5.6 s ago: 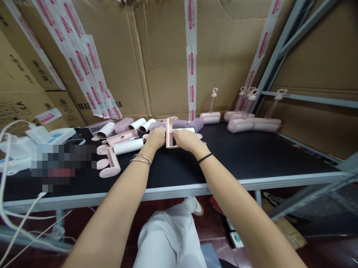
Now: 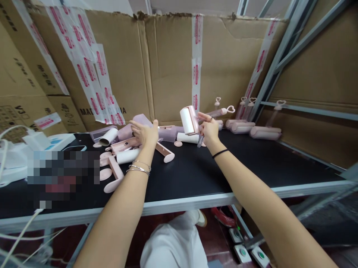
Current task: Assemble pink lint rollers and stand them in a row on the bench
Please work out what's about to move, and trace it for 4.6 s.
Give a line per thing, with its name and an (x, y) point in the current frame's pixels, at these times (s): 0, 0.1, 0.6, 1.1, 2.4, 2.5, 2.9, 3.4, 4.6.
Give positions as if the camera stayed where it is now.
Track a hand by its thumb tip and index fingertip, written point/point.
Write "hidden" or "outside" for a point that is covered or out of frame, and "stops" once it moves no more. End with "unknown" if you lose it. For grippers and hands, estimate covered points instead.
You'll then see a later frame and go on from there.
pink lint roller frame: (194, 120) (193, 120) (189, 132) (192, 132) (177, 122) stops
white adhesive roll: (187, 121) (186, 122) (182, 123) (194, 128) (182, 124) (181, 124) stops
white adhesive roll: (188, 138) (188, 138) (188, 138) (188, 138) (188, 138) (188, 138) (188, 138) (203, 122) (215, 136)
translucent purple roller cover: (143, 123) (142, 125) (147, 131) stops
clear-handled screwdriver: (200, 141) (200, 142) (193, 148) (198, 152) (211, 148) (211, 149) hidden hidden hidden
left hand: (157, 122)/(134, 121) (159, 124)/(136, 118) (189, 137)/(184, 119) (194, 144)/(189, 121) (176, 130)/(172, 128) (176, 130)/(172, 127) (175, 130)/(170, 127) stops
right hand: (203, 127)/(198, 114) (201, 128)/(196, 114) (189, 127)/(186, 117) (186, 129)/(185, 127) (194, 142)/(193, 143) (195, 141)/(193, 142) (198, 132)/(197, 133) (206, 123)/(211, 121) (182, 151)/(168, 150)

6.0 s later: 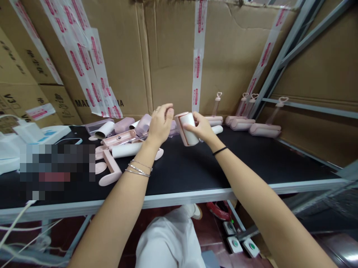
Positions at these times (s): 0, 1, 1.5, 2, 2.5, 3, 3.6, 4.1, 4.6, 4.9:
pink lint roller frame: (181, 130) (171, 142) (174, 141) (176, 139) (195, 118) (181, 125) (174, 130) (174, 130) (176, 131) (161, 126)
white adhesive roll: (189, 130) (178, 141) (180, 140) (181, 137) (191, 123) (178, 125) (175, 125) (175, 126) (178, 127) (164, 123)
clear-handled screwdriver: hidden hidden hidden hidden (200, 139) hidden hidden hidden hidden (180, 133)
left hand: (171, 110)/(173, 107) (179, 125)/(175, 127) (176, 126)/(175, 129) (178, 127)/(175, 129) (181, 130)/(180, 128) (184, 133)/(182, 114) (178, 133)/(176, 115) (179, 134)/(177, 116) (181, 135)/(175, 115) (169, 118)/(160, 112)
right hand: (183, 125)/(187, 121) (171, 142)/(171, 133) (174, 144)/(170, 132) (179, 142)/(174, 131) (187, 121)/(192, 116) (180, 121)/(181, 119) (185, 123)/(182, 125) (185, 125)/(184, 127) (191, 123)/(189, 124) (181, 133)/(177, 135)

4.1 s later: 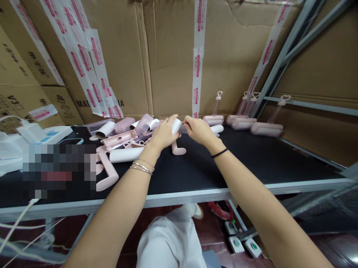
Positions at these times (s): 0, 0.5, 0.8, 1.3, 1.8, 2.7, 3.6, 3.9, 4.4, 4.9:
pink lint roller frame: (174, 130) (176, 130) (161, 126) (160, 127) (159, 127) (158, 127) (165, 122) stops
white adhesive roll: (175, 126) (178, 127) (164, 123) (163, 124) (162, 124) (160, 123) (167, 117) stops
left hand: (179, 134)/(177, 115) (181, 134)/(175, 115) (169, 118)/(160, 112) (163, 114)/(161, 119) (160, 112)/(159, 118) (157, 112)/(157, 117) (178, 124)/(170, 114) (179, 129)/(170, 116) (177, 128)/(168, 114) (177, 126)/(168, 115)
right hand: (185, 124)/(184, 127) (191, 122)/(188, 124) (181, 132)/(177, 135) (178, 134)/(175, 136) (177, 133)/(175, 136) (176, 132)/(175, 134) (182, 126)/(178, 129) (182, 128)/(180, 131) (181, 130)/(178, 132) (181, 127)/(178, 128)

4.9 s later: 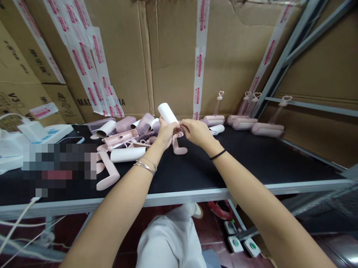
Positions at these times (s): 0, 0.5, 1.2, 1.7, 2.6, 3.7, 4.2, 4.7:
pink lint roller frame: (166, 121) (166, 121) (165, 120) (166, 121) (164, 120) (164, 120) (192, 124) (189, 124)
white adhesive roll: (168, 115) (169, 116) (167, 115) (167, 116) (167, 115) (166, 115) (192, 122) (190, 121)
left hand: (178, 126)/(169, 114) (178, 125)/(171, 117) (177, 123)/(169, 117) (178, 124)/(170, 118) (176, 120)/(168, 117) (178, 126)/(168, 118) (191, 139)/(188, 114) (181, 136)/(186, 112)
right hand: (182, 126)/(179, 127) (181, 130)/(178, 131) (182, 129)/(179, 131) (183, 128)/(181, 129) (183, 128)/(177, 129) (191, 122)/(184, 122) (188, 115)/(193, 112) (188, 115)/(192, 111)

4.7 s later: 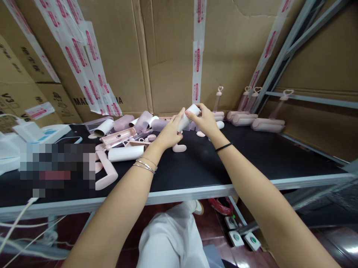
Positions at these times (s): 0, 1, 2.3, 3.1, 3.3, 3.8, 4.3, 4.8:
pink lint roller frame: (187, 121) (186, 123) (177, 141) (172, 123) stops
white adhesive roll: (189, 118) (190, 116) (186, 136) stops
clear-handled screwdriver: hidden (210, 137) (212, 142) (185, 125) (184, 125) stops
left hand: (180, 133)/(184, 109) (181, 131)/(183, 110) (171, 144)/(173, 143) (171, 127)/(171, 125) (170, 126)/(169, 125) (169, 127)/(168, 125) (167, 127)/(168, 125) (166, 126)/(167, 125)
right hand: (187, 112)/(190, 108) (190, 107)/(195, 107) (197, 127)/(194, 128) (181, 127)/(176, 126) (183, 125)/(179, 126) (182, 125)/(180, 128) (183, 127)/(180, 126) (182, 124)/(181, 123)

